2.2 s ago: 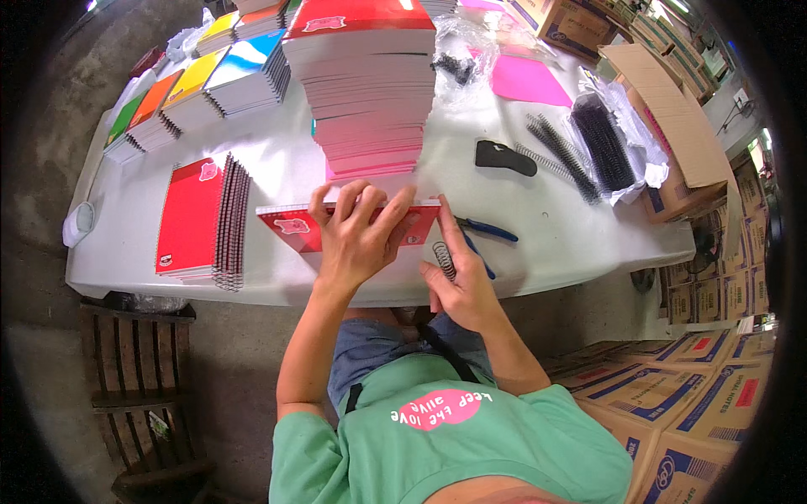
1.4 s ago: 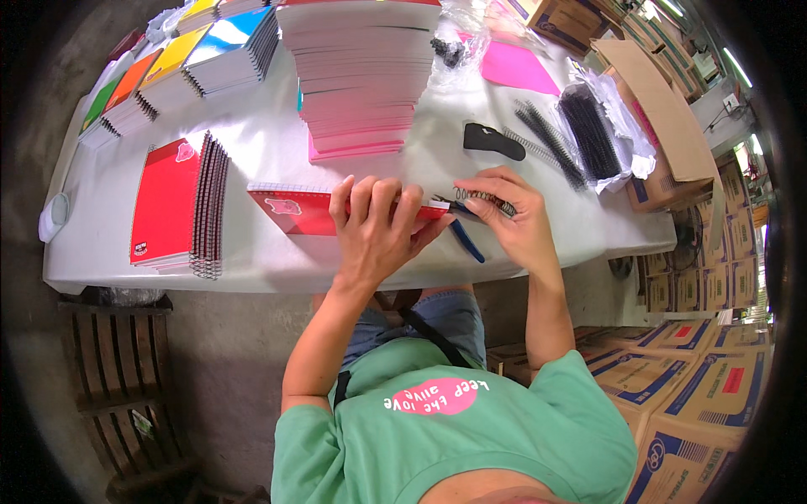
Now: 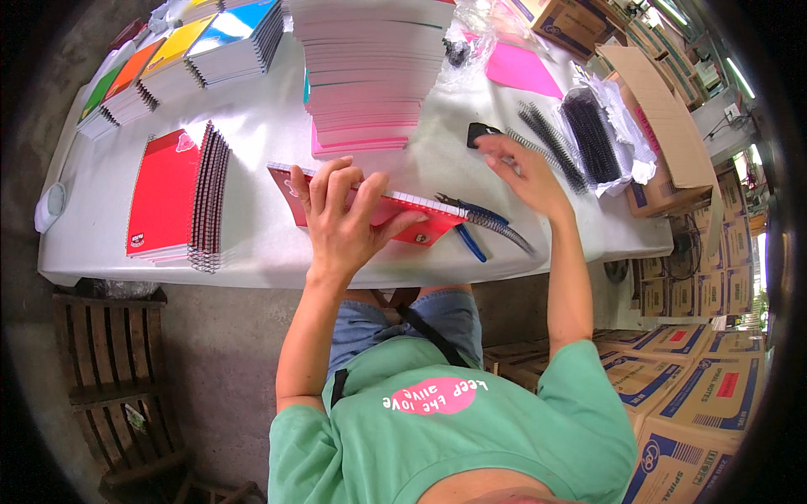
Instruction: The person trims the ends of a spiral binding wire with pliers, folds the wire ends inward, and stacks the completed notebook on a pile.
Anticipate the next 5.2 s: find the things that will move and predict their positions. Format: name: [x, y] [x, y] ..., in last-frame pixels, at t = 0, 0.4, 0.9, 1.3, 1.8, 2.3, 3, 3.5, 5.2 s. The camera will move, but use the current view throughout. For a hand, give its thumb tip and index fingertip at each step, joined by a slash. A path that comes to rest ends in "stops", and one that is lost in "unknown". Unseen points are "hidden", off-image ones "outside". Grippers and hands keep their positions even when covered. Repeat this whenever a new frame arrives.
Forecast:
red notebook with pig sticker: [368, 209] [363, 220] [368, 207] [370, 202] [371, 198] [380, 196] [403, 210] [400, 213] [353, 183]
black spiral binding coil: [501, 229] [489, 243] [487, 231] [498, 222] [491, 225] [439, 191] [429, 205] [402, 194] [351, 177]
flat black rubber pad: [492, 140] [520, 155] [515, 209] [487, 186] [494, 184] [443, 160] [374, 171] [343, 156] [519, 164]
blue-handled pliers: [472, 223] [472, 223] [472, 223] [472, 223] [472, 223] [472, 223] [472, 223] [472, 223] [375, 270]
left hand: [421, 214]/[383, 185] [430, 226]/[378, 209] [430, 215]/[386, 190] [422, 205]/[388, 191] [427, 212]/[388, 161] [380, 186]/[320, 158] [388, 200]/[314, 155] [389, 202]/[312, 154] [332, 239]/[325, 219]
right hand: [491, 164]/[480, 143] [518, 166]/[509, 146] [508, 213]/[500, 198] [472, 190]/[463, 182] [457, 187]/[443, 174] [425, 172]/[409, 147] [392, 185]/[368, 162] [375, 165]/[346, 156] [379, 290]/[370, 264]

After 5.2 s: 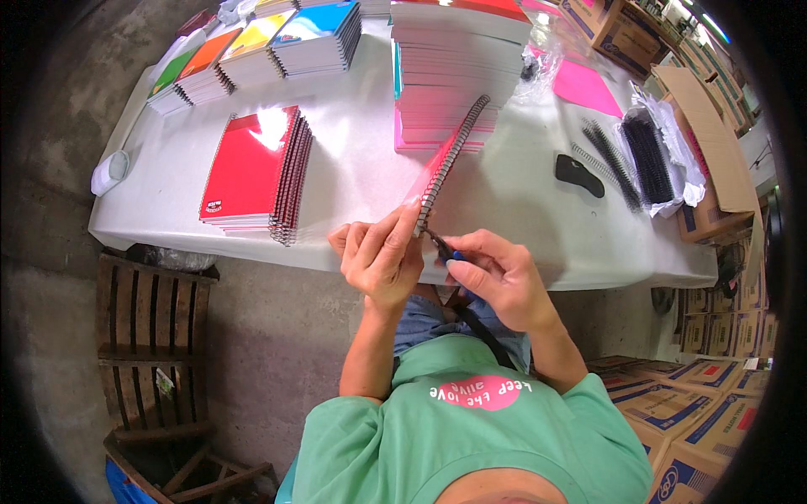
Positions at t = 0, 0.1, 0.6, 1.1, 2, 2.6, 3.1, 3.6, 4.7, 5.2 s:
red notebook with pig sticker: [435, 176] [438, 174] [358, 193] [223, 151] [256, 163] [245, 163] stops
red notebook with pig sticker: [464, 6] [464, 6] [464, 6] [464, 6] [464, 6] outside [426, 98] [408, 195] [416, 214] [419, 217]
black spiral binding coil: [445, 164] [446, 161] [324, 148] [172, 147] [217, 161] stops
black spiral binding coil: hidden hidden hidden hidden hidden hidden hidden [590, 134] [542, 205] [535, 210]
blue-handled pliers: [451, 255] [462, 280] [542, 211] stops
left hand: [413, 224]/[413, 202] [412, 226]/[412, 204] [257, 230]/[226, 223] [162, 216]/[136, 216] [190, 223]/[195, 204] [217, 186]/[172, 186] [386, 91]/[379, 66] [444, 197]/[437, 190] [487, 217]/[468, 179] [495, 217]/[470, 185]
right hand: [455, 272]/[448, 249] [455, 276]/[442, 255] [491, 201]/[499, 169] [258, 101]/[266, 60] [277, 105]/[283, 90] [506, 6]/[520, 9] [519, 192]/[535, 140] [589, 148]/[590, 139] [525, 214]/[521, 195] [530, 219]/[520, 201]

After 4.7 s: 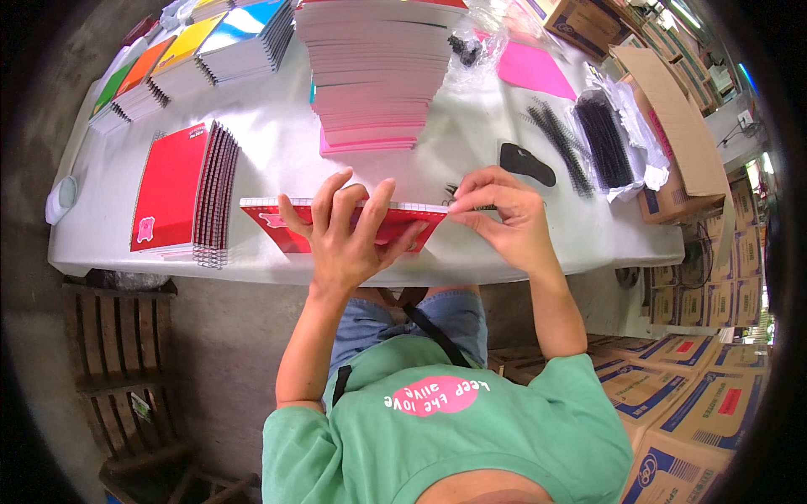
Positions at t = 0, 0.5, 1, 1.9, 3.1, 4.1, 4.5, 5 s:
red notebook with pig sticker: [343, 224] [346, 227] [346, 229] [344, 238] [389, 232] [395, 235] [385, 237] [375, 188]
black spiral binding coil: [475, 208] [467, 213] [472, 221] [472, 260] [442, 227] [395, 221] [394, 224] [368, 163]
flat black rubber pad: [527, 164] [527, 164] [527, 164] [537, 154] [428, 210] [355, 172] [483, 132] [511, 157]
left hand: [416, 222]/[389, 186] [425, 222]/[392, 192] [426, 228]/[382, 205] [416, 252]/[382, 226] [390, 228]/[317, 198] [376, 226]/[294, 188] [323, 202]/[303, 203] [345, 217]/[323, 197]
right hand: [456, 219]/[450, 199] [462, 223]/[450, 205] [459, 235]/[449, 210] [522, 185]/[515, 164] [418, 192]/[404, 182] [357, 191]/[324, 178] [499, 154]/[487, 129] [473, 228]/[484, 193]

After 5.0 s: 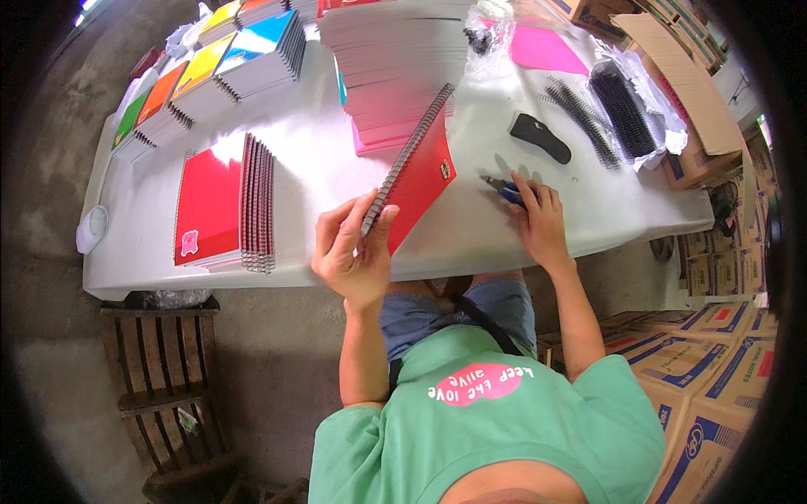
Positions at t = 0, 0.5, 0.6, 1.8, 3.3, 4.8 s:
red notebook with pig sticker: [414, 179] [417, 171] [419, 171] [143, 259] [211, 198] [208, 203]
red notebook with pig sticker: outside outside outside outside outside [372, 207]
black spiral binding coil: [406, 154] [408, 152] [409, 152] [213, 162] [282, 177] [240, 195]
blue-handled pliers: [508, 190] [438, 246] [441, 254] [514, 193] stops
left hand: [391, 208]/[368, 190] [395, 218]/[380, 191] [387, 225]/[381, 191] [140, 301]/[123, 299] [176, 257]/[184, 237] [411, 202]/[402, 187]
right hand: [510, 209]/[516, 174] [434, 267]/[423, 220] [433, 275]/[421, 226] [227, 171]/[206, 72] outside [570, 81]/[568, 66]

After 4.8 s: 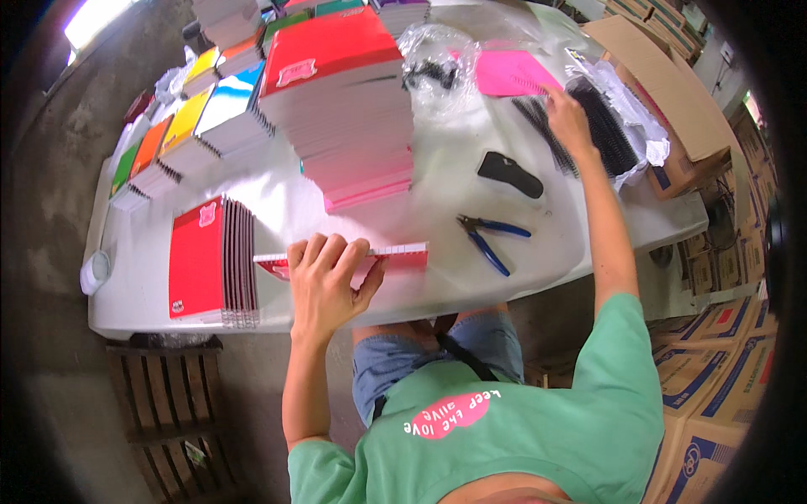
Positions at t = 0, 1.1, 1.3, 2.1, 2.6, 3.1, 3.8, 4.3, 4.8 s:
red notebook with pig sticker: [343, 263] [347, 277] [347, 274] [349, 274] [353, 282] [341, 280] [382, 273] [387, 273] [388, 264]
black spiral binding coil: [545, 93] [454, 257] [464, 233] [454, 257] [470, 298] [456, 287] [421, 264] [401, 257] [383, 248]
flat black rubber pad: [509, 174] [509, 174] [509, 174] [509, 174] [490, 173] [448, 226] [444, 243] [358, 229] [336, 214]
left hand: [375, 260]/[363, 249] [395, 263]/[376, 242] [396, 262]/[378, 241] [405, 266]/[376, 249] [416, 284]/[379, 275] [421, 288]/[371, 266] [382, 274]/[324, 261] [375, 264]/[301, 243] [365, 264]/[289, 238]
right hand: [546, 105]/[544, 89] [456, 266]/[446, 236] [461, 236]/[448, 221] [449, 268]/[437, 246] [509, 191]/[498, 176] [450, 253]/[422, 250] [408, 246]/[388, 244] [381, 230]/[356, 216] [357, 221]/[329, 215]

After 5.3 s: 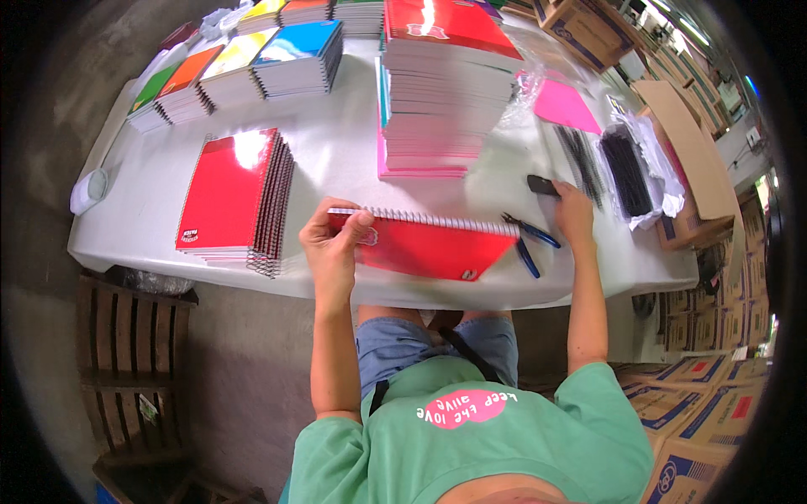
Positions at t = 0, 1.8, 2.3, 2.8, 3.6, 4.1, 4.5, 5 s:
red notebook with pig sticker: [425, 246] [319, 217] [220, 189] stops
red notebook with pig sticker: [450, 26] [450, 26] [450, 26] [450, 26] [474, 23] [415, 172] [396, 231] [400, 235]
black spiral binding coil: [431, 219] [286, 171] [178, 190] [191, 187] stops
black spiral binding coil: hidden hidden hidden hidden hidden hidden [553, 146] [532, 216]
left hand: [363, 212]/[356, 212] [213, 289]/[191, 273] [163, 236]/[151, 232] [171, 242]/[176, 228] [185, 242]/[146, 228] [361, 161]/[366, 142] [431, 228]/[431, 216] [446, 237]/[443, 218]
right hand: [551, 201]/[548, 174] [444, 220]/[440, 175] [248, 135]/[255, 115] [249, 144]/[258, 119] [499, 32]/[515, 36] [534, 176]/[532, 148] [548, 150]/[552, 132] [528, 221]/[518, 204]

